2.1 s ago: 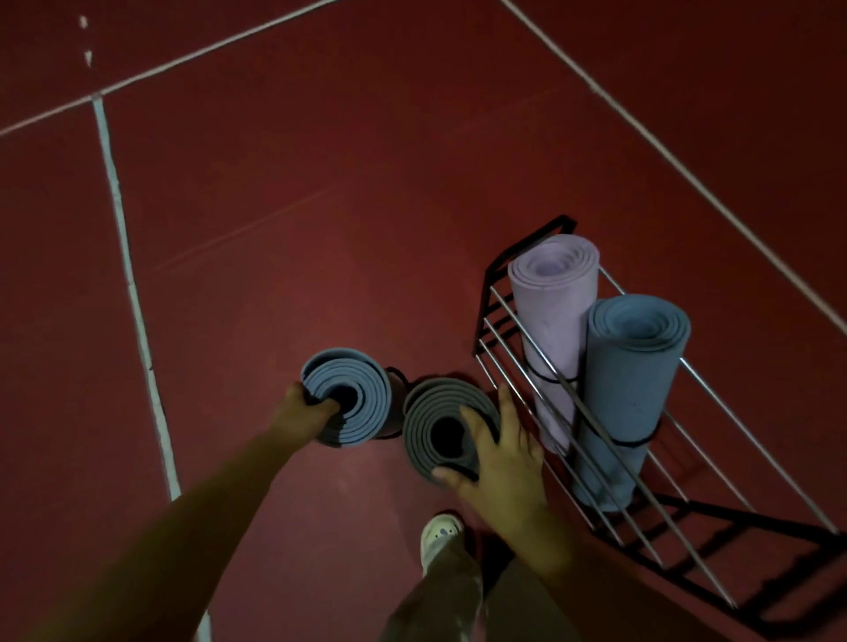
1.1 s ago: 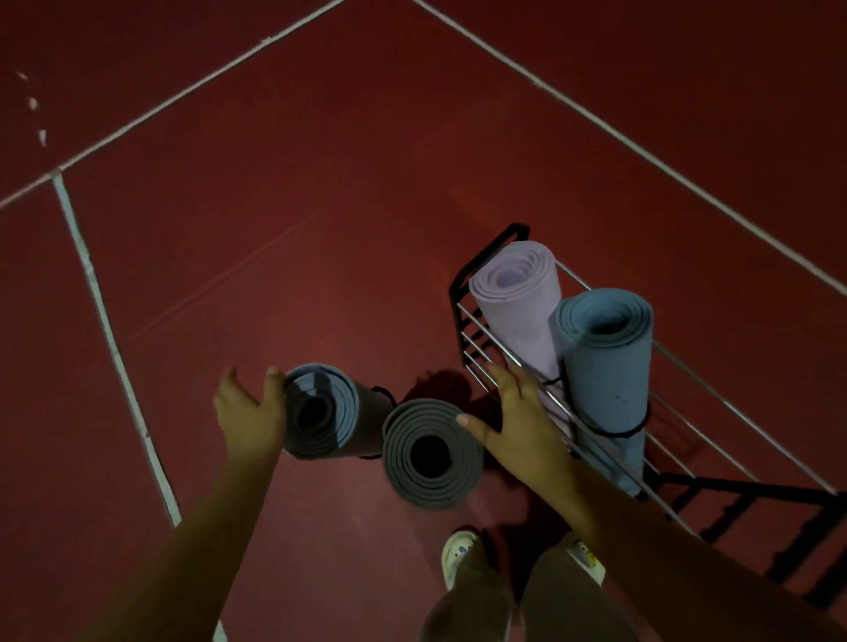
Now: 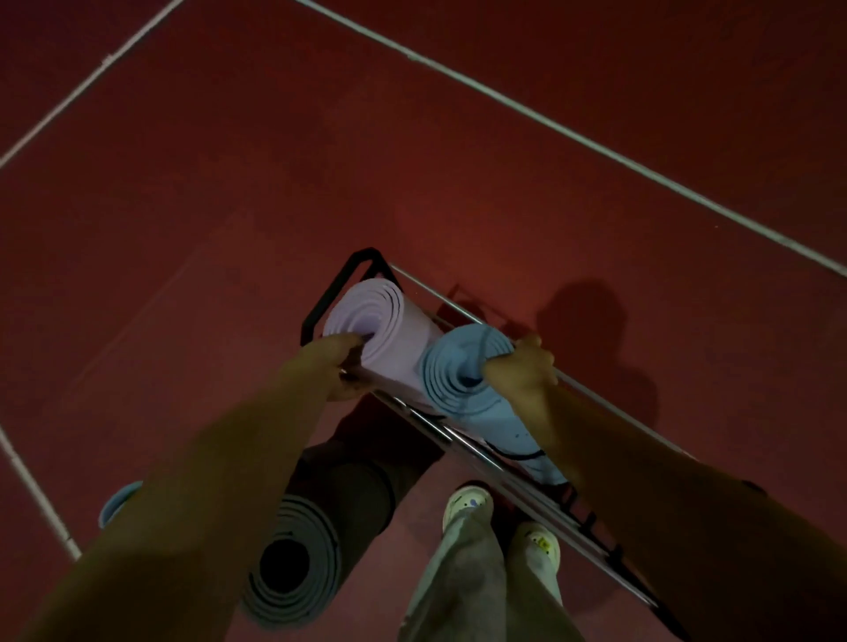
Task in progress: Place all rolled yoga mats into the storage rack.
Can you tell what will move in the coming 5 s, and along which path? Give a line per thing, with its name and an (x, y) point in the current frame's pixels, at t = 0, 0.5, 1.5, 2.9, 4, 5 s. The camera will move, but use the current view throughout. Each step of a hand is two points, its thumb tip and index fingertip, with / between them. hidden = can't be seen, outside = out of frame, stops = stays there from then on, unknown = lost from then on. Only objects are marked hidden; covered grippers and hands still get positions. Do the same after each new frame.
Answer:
dark gray-green rolled yoga mat: (318, 532) (318, 532) (318, 532) (321, 512) (28, 394) hidden
lilac rolled yoga mat: (384, 338) (512, 428) (561, 476) stops
teal blue rolled yoga mat: (484, 394) (623, 527) (669, 574) (675, 577) stops
left hand: (375, 342)/(370, 354) (509, 460)/(488, 416) (558, 489)/(517, 433) (268, 548)/(287, 559) outside unknown
right hand: (491, 367)/(521, 349) (659, 519)/(638, 453) (682, 571)/(719, 503) (276, 541)/(302, 476) outside unknown

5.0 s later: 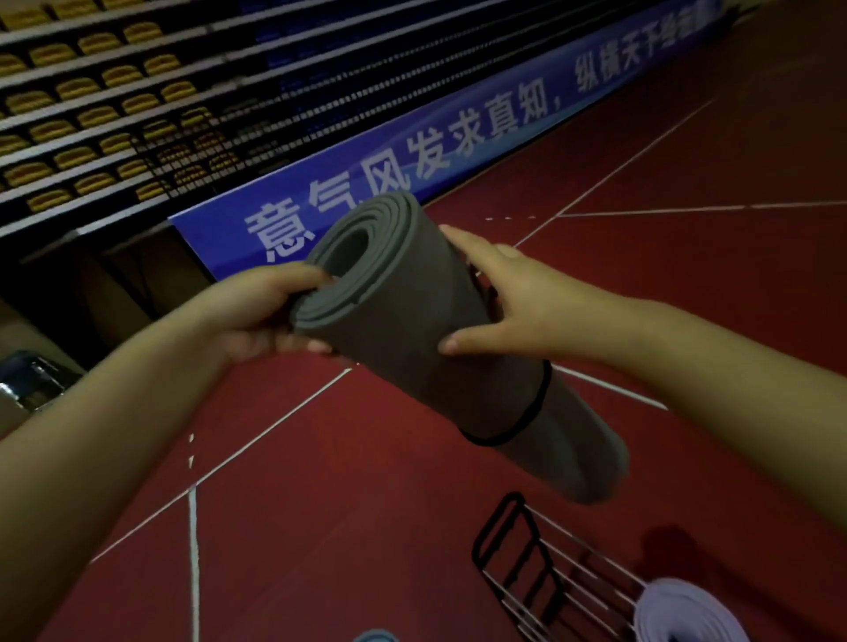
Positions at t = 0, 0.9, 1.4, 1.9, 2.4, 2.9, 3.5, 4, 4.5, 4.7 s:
light blue rolled yoga mat: (376, 637) (376, 637) (376, 637) (376, 637) (376, 637) (376, 637) (376, 637) (376, 637) outside outside
dark gray-green rolled yoga mat: (457, 344) (479, 454) (499, 483) (541, 542) (587, 607) (594, 612) (590, 605) stops
left hand: (343, 286)/(359, 287) (425, 399)/(430, 393) (463, 447)/(461, 440) (524, 531)/(516, 517) (567, 592)/(546, 570) (579, 604)/(557, 588) (566, 574)/(540, 577) outside outside outside
right hand: (436, 351)/(436, 220) (488, 464)/(492, 365) (517, 508)/(517, 416) (578, 588)/(575, 508) (611, 627)/(608, 558) (599, 604)/(614, 578) (571, 575)/(579, 536) (480, 604)/(486, 564) outside/(389, 626) outside

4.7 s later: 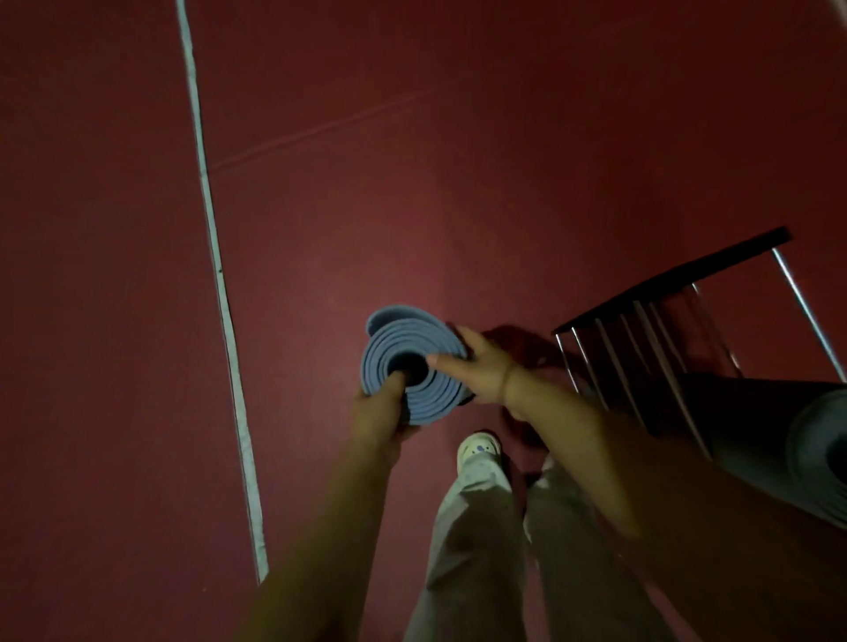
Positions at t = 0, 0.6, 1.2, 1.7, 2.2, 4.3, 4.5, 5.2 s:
light blue rolled yoga mat: (414, 367) (309, 188) hidden hidden hidden (799, 324) (799, 334) (780, 315)
dark gray-green rolled yoga mat: (774, 437) (774, 437) (774, 437) (774, 437) (774, 437) outside (836, 463) outside
left hand: (407, 374)/(405, 368) (173, 233)/(194, 147) unknown
right hand: (419, 353)/(430, 329) (555, 126)/(547, 130) unknown

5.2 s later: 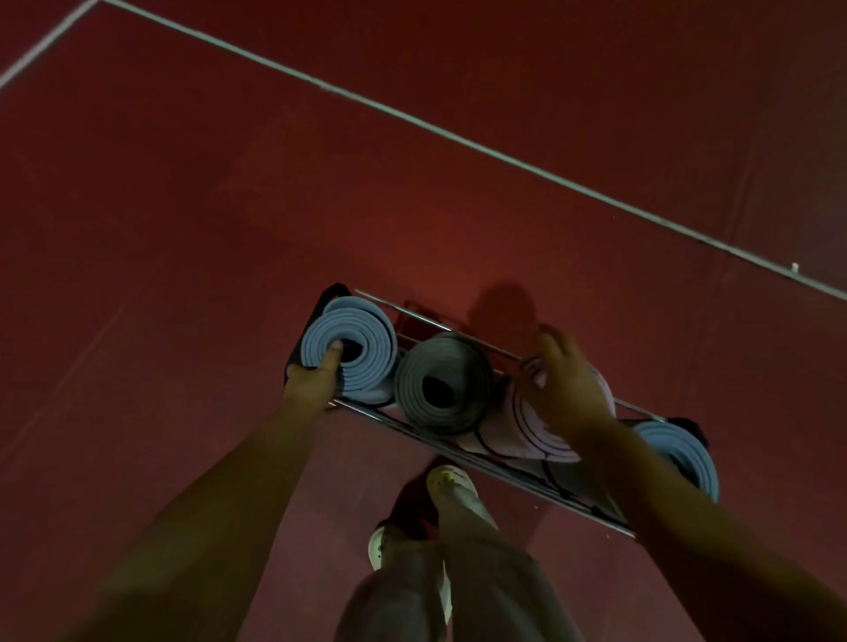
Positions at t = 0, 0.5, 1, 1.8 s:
lilac rolled yoga mat: (549, 417) (532, 428) (528, 466) (540, 427)
teal blue rolled yoga mat: (668, 463) (668, 463) (668, 463) (673, 515)
left hand: (344, 331)/(317, 355) (463, 423)/(468, 431) (499, 415)/(465, 427) (526, 428)/(493, 423)
right hand: (516, 375)/(529, 333) (553, 424)/(566, 386) (539, 442)/(534, 398) (634, 476)/(614, 435)

